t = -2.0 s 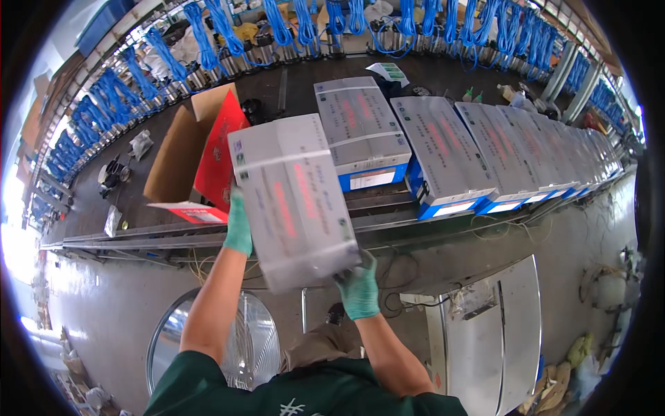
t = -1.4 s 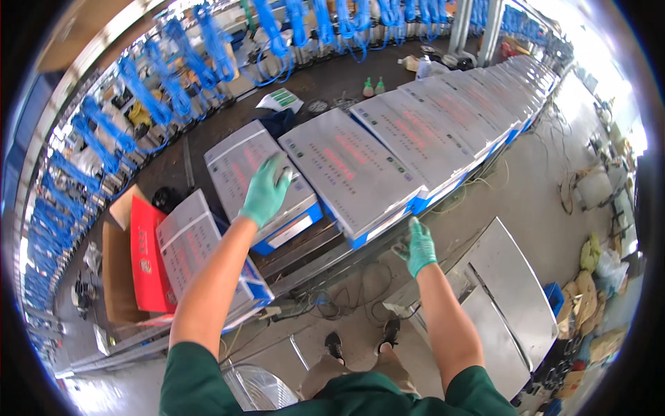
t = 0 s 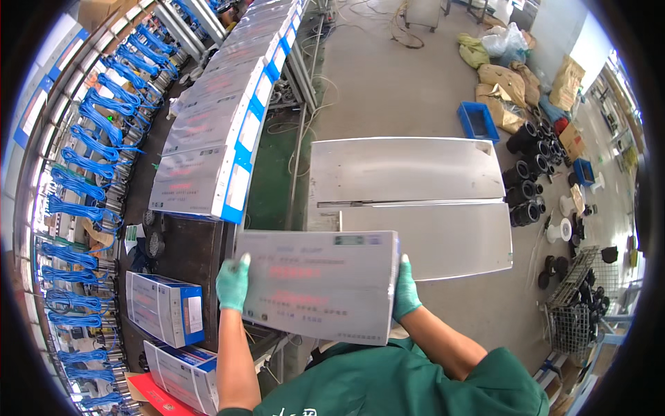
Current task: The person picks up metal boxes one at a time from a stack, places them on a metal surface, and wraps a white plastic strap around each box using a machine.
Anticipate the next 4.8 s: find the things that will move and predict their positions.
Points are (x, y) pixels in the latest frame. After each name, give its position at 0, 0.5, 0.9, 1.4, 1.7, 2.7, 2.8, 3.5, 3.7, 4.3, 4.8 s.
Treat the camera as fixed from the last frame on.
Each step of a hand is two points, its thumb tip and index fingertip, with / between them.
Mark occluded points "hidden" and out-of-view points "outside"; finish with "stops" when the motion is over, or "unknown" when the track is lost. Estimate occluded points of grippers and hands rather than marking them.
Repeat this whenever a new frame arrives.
silver and blue printed box: (315, 286) (403, 238) (401, 237) (377, 235) (372, 234) (386, 238) stops
white plastic strap: hidden hidden hidden hidden (475, 200) (312, 145) (369, 182) (314, 166) (325, 166) (347, 185) (355, 180)
left hand: (250, 254)/(240, 266) (396, 179)/(386, 156) (372, 250)/(346, 231) (347, 260)/(329, 241) (336, 259)/(322, 241) (361, 187)/(363, 174) (322, 182)/(328, 171) (228, 166)/(226, 165) (284, 182)/(292, 182) (309, 200)/(309, 204) (320, 198)/(320, 201)
right hand: (404, 257)/(378, 258) (428, 303)/(415, 301) (434, 258)/(437, 234) (419, 256)/(422, 241) (495, 204)/(502, 199) (373, 165)/(358, 151) (406, 152)/(401, 137) (405, 171)/(426, 161) (407, 171)/(428, 160) stops

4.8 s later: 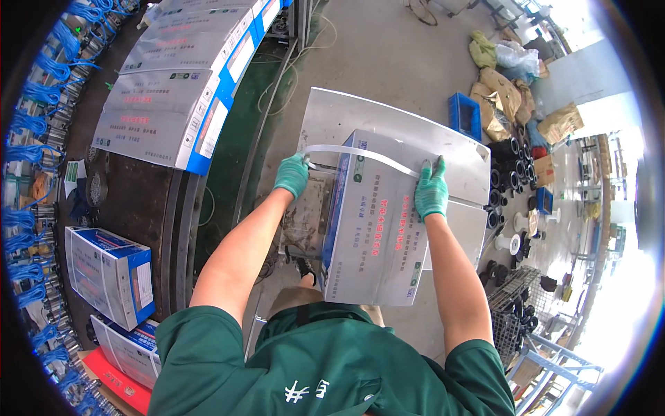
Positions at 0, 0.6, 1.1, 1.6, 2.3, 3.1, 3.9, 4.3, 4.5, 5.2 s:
silver and blue printed box: (378, 218) (377, 218) (374, 217) (349, 214) (365, 167) (350, 134) (394, 137) stops
white plastic strap: (362, 153) (379, 164) (403, 92) stops
white plastic strap: hidden hidden hidden hidden (480, 206) (463, 202) (378, 165) (315, 141) (328, 132) (350, 158)
left hand: (306, 157)/(304, 159) (334, 177)/(336, 167) (320, 264)/(314, 245) (311, 256)/(317, 250) (317, 210)/(327, 207) (318, 185)/(292, 174) (288, 143)/(292, 130) (174, 111)/(169, 103) (226, 102)/(229, 98) (296, 159)/(294, 162)
right hand: (427, 163)/(442, 158) (425, 160)/(440, 154) (420, 160)/(436, 153) (403, 254)/(405, 235) (403, 237)/(422, 208) (461, 197)/(453, 197) (391, 175)/(402, 152) (412, 158)/(436, 154) (415, 157)/(439, 154) (420, 160)/(443, 154)

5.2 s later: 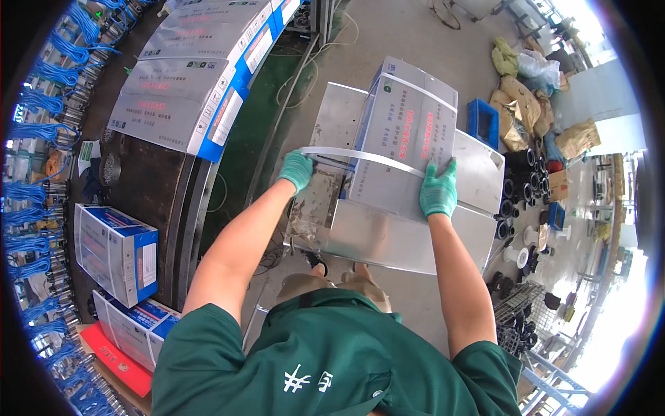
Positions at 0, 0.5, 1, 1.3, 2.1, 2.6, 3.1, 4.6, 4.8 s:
silver and blue printed box: (403, 140) (404, 139) (404, 137) (405, 136) (393, 140) (438, 232) (420, 256) (140, 196) (140, 196)
steel-topped strapping machine: (395, 224) (395, 224) (395, 224) (395, 224) (395, 224) (395, 224) (395, 224) (395, 224) (396, 186)
white plastic strap: (362, 155) (367, 156) (388, 164) stops
left hand: (308, 153)/(307, 156) (316, 153)/(313, 156) (342, 160)/(346, 152) (358, 156)/(350, 147) (357, 159)/(340, 151) (371, 209)/(362, 202) (353, 275)/(358, 267) (275, 240)/(268, 228) (287, 228)/(287, 233)
right hand: (432, 162)/(456, 159) (433, 161)/(456, 159) (432, 162)/(454, 158) (428, 163)/(452, 158) (418, 81)/(429, 77) (489, 208)/(490, 203) (486, 204)/(469, 193) (442, 224)/(447, 212) (480, 249)/(491, 250)

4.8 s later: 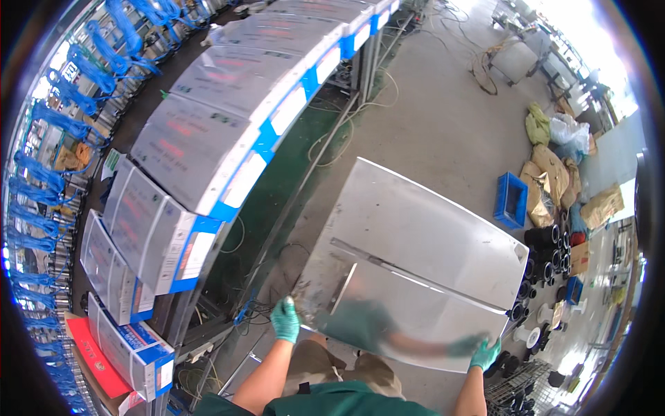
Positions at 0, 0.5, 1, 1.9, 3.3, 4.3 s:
silver and blue printed box: (195, 151) (195, 151) (195, 151) (195, 151) (417, 186) (431, 120)
steel-topped strapping machine: (410, 270) (421, 242) (447, 176) (443, 166) (512, 144) (512, 144)
left hand: (291, 296)/(291, 299) (294, 252)/(292, 262) (329, 163)/(325, 175) (242, 128)/(232, 125) (322, 219)/(297, 226) (377, 205)/(365, 179)
right hand: (487, 338)/(499, 339) (499, 319)/(494, 328) (515, 267)/(511, 278) (506, 225)/(502, 226) (466, 147)/(441, 161) (463, 153)/(471, 153)

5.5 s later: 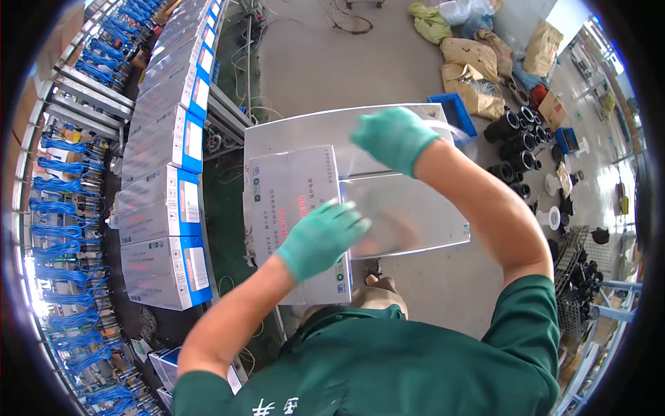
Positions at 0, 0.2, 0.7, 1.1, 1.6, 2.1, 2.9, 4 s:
silver and blue printed box: (296, 213) (297, 246) (309, 226) (313, 227) (320, 225) (316, 224) (310, 224) (310, 228)
white plastic strap: (442, 127) (309, 30) (238, 178) (228, 160) (270, 171) (283, 179) (292, 174) (281, 93)
left hand: (345, 241)/(361, 223) (305, 170)/(307, 156) (153, 194)/(151, 186) (151, 168)/(152, 161) (234, 188)/(237, 186) (248, 188)/(251, 185) (259, 186)/(261, 181) (292, 285)/(295, 274)
right hand: (382, 144)/(377, 146) (253, 131)/(249, 132) (328, 152)/(351, 141) (326, 150)/(354, 137) (333, 150)/(358, 139) (333, 151)/(356, 139) (334, 150)/(356, 140) (355, 204)/(354, 197)

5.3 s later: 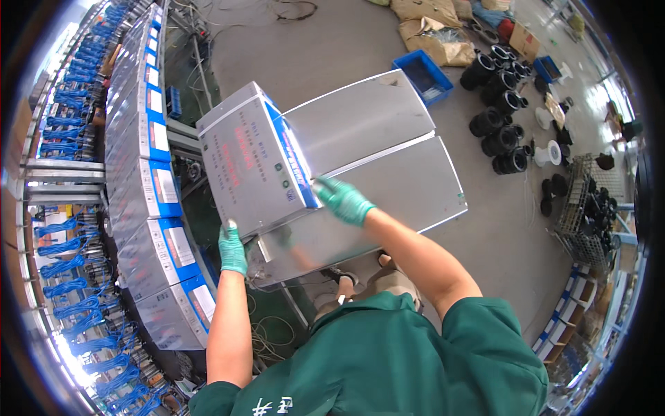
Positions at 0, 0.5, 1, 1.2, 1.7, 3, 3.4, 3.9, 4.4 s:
silver and blue printed box: (253, 161) (255, 158) (215, 191) (215, 191) (255, 158) (263, 153) (262, 153) (255, 155) (255, 160)
white plastic strap: (379, 155) (428, 128) (176, 88) (239, 198) (192, 227) (254, 183) (270, 189) (281, 186) (281, 186)
left hand: (230, 219)/(234, 215) (229, 220)/(222, 218) (314, 179)/(315, 161) (221, 202)/(220, 186) (132, 264)/(127, 259) (248, 208)/(251, 208) (247, 210)/(249, 206) (247, 206)/(237, 199) (249, 206)/(233, 202)
right hand: (322, 190)/(325, 169) (429, 124)/(428, 124) (236, 157)/(216, 153) (211, 173)/(192, 174) (279, 156)/(304, 128) (288, 154)/(308, 130) (289, 154)/(307, 131) (289, 155)/(309, 132) (246, 115)/(249, 85)

